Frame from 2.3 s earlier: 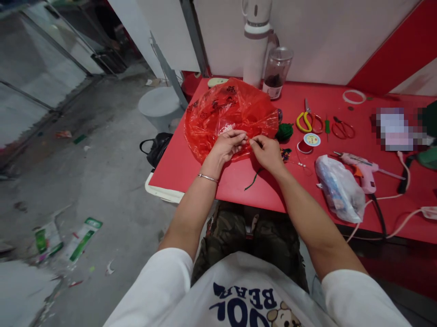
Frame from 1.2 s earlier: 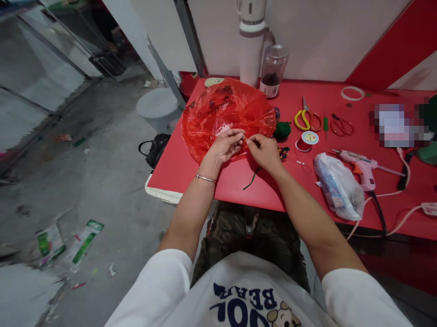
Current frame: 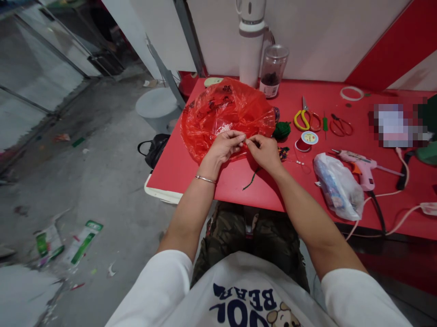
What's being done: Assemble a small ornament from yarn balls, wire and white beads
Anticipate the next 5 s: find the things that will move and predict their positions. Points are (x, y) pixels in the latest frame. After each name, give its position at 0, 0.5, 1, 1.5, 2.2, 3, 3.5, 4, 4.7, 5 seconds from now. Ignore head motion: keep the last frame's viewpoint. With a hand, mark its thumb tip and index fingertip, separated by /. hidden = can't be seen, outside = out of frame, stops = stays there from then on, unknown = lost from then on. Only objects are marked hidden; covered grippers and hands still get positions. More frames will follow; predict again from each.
left hand: (249, 136)/(243, 136) (247, 130)/(238, 136) (242, 134)/(239, 138) (238, 140)/(237, 139) (242, 133)/(240, 129) (242, 132)/(239, 130) (245, 134)/(241, 131) stops

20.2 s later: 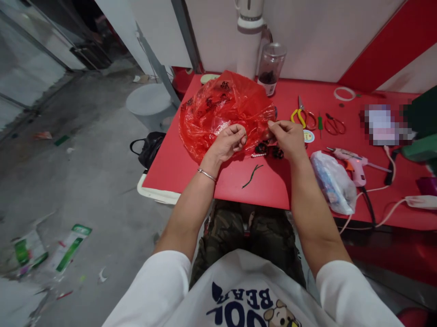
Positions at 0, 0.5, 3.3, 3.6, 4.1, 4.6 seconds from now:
thin wire strung with white beads: (258, 134) (262, 153) (259, 155) (259, 155) (261, 151) (257, 146)
left hand: (251, 127)/(242, 135) (254, 136)/(247, 139) (272, 143)/(265, 146) (268, 141)/(260, 144) (269, 144)/(260, 147) (266, 134)/(258, 137)
right hand: (269, 122)/(268, 133) (306, 156)/(301, 152) (256, 121)/(258, 132) (268, 140)/(267, 143) (283, 135)/(278, 122) (267, 140)/(262, 143)

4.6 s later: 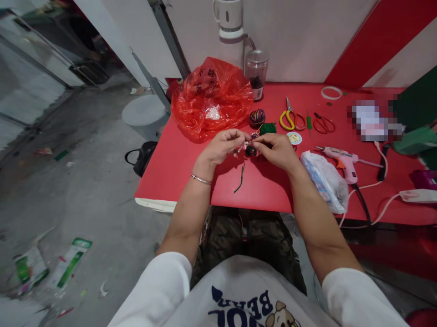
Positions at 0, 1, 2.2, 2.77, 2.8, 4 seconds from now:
thin wire strung with white beads: (244, 150) (250, 141) (253, 152) (245, 150) (244, 150) (244, 155)
left hand: (250, 137)/(244, 141) (233, 116)/(226, 125) (257, 146)/(254, 147) (252, 142)/(250, 143) stops
right hand: (253, 144)/(250, 147) (263, 136)/(262, 137) (259, 139)/(259, 142) (251, 157)/(244, 146) (250, 158)/(244, 148) (254, 146)/(246, 146)

